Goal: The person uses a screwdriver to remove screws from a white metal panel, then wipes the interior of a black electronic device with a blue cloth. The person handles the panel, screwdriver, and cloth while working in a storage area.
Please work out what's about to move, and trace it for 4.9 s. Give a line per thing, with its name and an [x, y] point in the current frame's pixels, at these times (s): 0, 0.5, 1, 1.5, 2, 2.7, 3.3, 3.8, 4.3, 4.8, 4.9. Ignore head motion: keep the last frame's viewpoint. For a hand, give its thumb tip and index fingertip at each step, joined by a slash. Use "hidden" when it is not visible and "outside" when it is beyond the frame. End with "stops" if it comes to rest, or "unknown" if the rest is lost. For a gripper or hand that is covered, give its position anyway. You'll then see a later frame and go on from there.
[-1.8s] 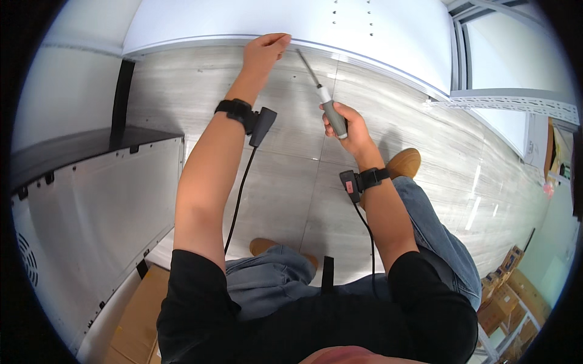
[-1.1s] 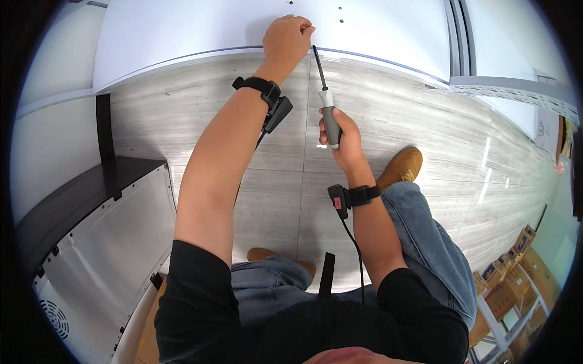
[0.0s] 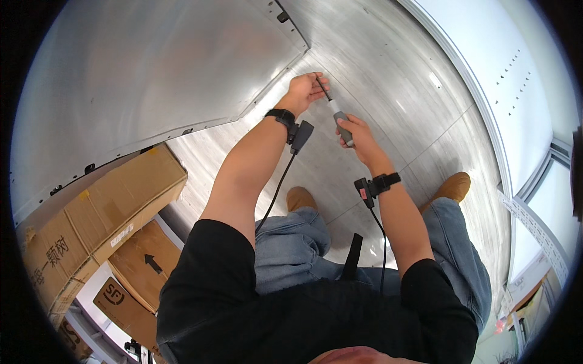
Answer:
gray-handled screwdriver: [335, 109] [318, 107] [314, 102] stops
left hand: [313, 73]/[322, 74] [292, 83]/[295, 81] [288, 78]/[295, 76] [287, 75]/[296, 74] stops
right hand: [342, 118]/[338, 121] [329, 114]/[327, 115] [327, 111]/[324, 113] [329, 109]/[325, 112] [332, 107]/[326, 111] [324, 115]/[328, 109] [322, 114]/[327, 106] [322, 118]/[329, 105] [320, 118]/[327, 108] stops

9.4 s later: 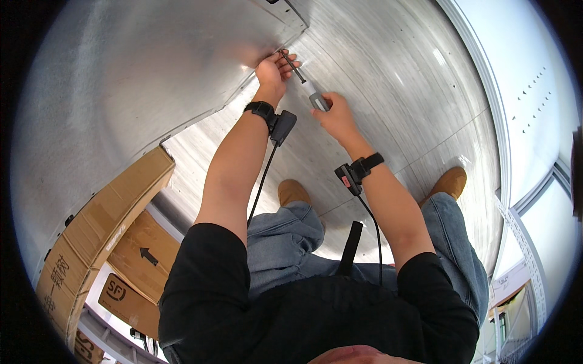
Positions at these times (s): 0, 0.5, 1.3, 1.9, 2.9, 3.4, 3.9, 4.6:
gray-handled screwdriver: [308, 87] [307, 89] [306, 90] [330, 97] outside outside hidden hidden
vented metal panel: [137, 73] [137, 73] [137, 73] [137, 73] [137, 73] [137, 73] [137, 73] outside
left hand: [275, 55]/[286, 52] [275, 55]/[286, 52] [276, 53]/[285, 52] [281, 55]/[288, 56] [264, 49]/[274, 49] [146, 77]/[161, 69] [154, 70]/[169, 57] [164, 64]/[178, 56]
right hand: [311, 111]/[320, 98] [312, 109]/[319, 100] [308, 114]/[314, 100] [323, 120]/[334, 110] [161, 41]/[111, 26] [148, 36]/[122, 10] unknown

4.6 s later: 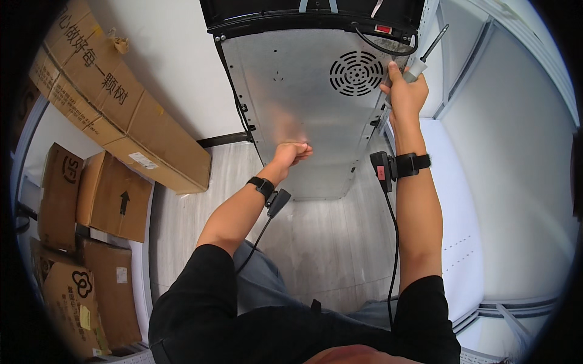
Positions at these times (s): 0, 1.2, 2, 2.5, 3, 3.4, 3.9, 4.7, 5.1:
gray-handled screwdriver: [418, 66] [523, 155] [541, 188] [527, 212] [505, 222] [485, 226] [476, 234] [464, 235] [459, 245]
vented metal panel: [308, 111] [428, 159] [466, 161] [477, 157] [476, 168] [468, 174] [461, 179] [468, 183] [468, 184]
left hand: [305, 144]/[309, 147] [401, 222]/[401, 226] [419, 187]/[423, 189] [414, 163]/[418, 165] [409, 141]/[413, 143] [414, 134]/[416, 136] [417, 140]/[419, 141] [450, 177]/[449, 179] [449, 228]/[450, 228]
right hand: [390, 62]/[398, 68] [514, 136]/[511, 137] [549, 173]/[548, 168] [538, 197]/[537, 193] [506, 209]/[506, 209] [482, 211]/[488, 212] [472, 220]/[478, 222] [460, 221]/[462, 225] [455, 234]/[456, 236]

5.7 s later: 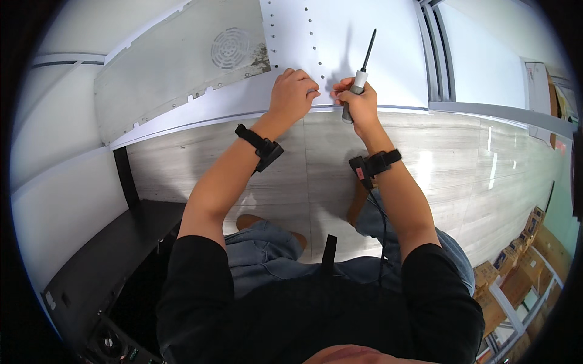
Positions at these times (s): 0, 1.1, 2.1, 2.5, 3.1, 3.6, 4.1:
gray-handled screwdriver: [360, 80] [350, 59] hidden hidden hidden hidden hidden
left hand: [316, 92]/[315, 89] [308, 84]/[301, 85] outside/[139, 334] unknown
right hand: [340, 93]/[343, 83] [336, 72]/[342, 57] outside/[118, 341] unknown

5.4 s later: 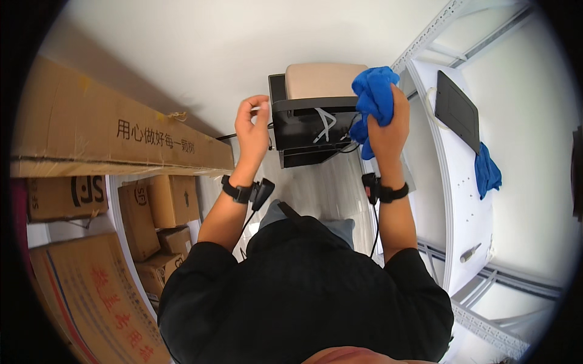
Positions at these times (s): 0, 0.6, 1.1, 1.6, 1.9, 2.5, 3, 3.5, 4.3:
blue cloth: [373, 102] [319, 103] [304, 107] [385, 105] [358, 100] [345, 104] [386, 73] [346, 84] [355, 73]
left hand: [274, 106]/[276, 101] [276, 98]/[283, 94] [268, 98]/[276, 106] [271, 101]/[280, 104] [272, 101]/[283, 102] [270, 100]/[280, 104] [268, 97]/[271, 90] [275, 101]/[278, 95] [280, 100]/[279, 84]
right hand: [373, 117]/[389, 88] [322, 120]/[319, 93] [313, 122]/[304, 100] [392, 114]/[390, 95] [363, 115]/[358, 92] [352, 118]/[345, 95] [392, 90]/[393, 65] [346, 100]/[342, 79] [349, 83]/[353, 66]

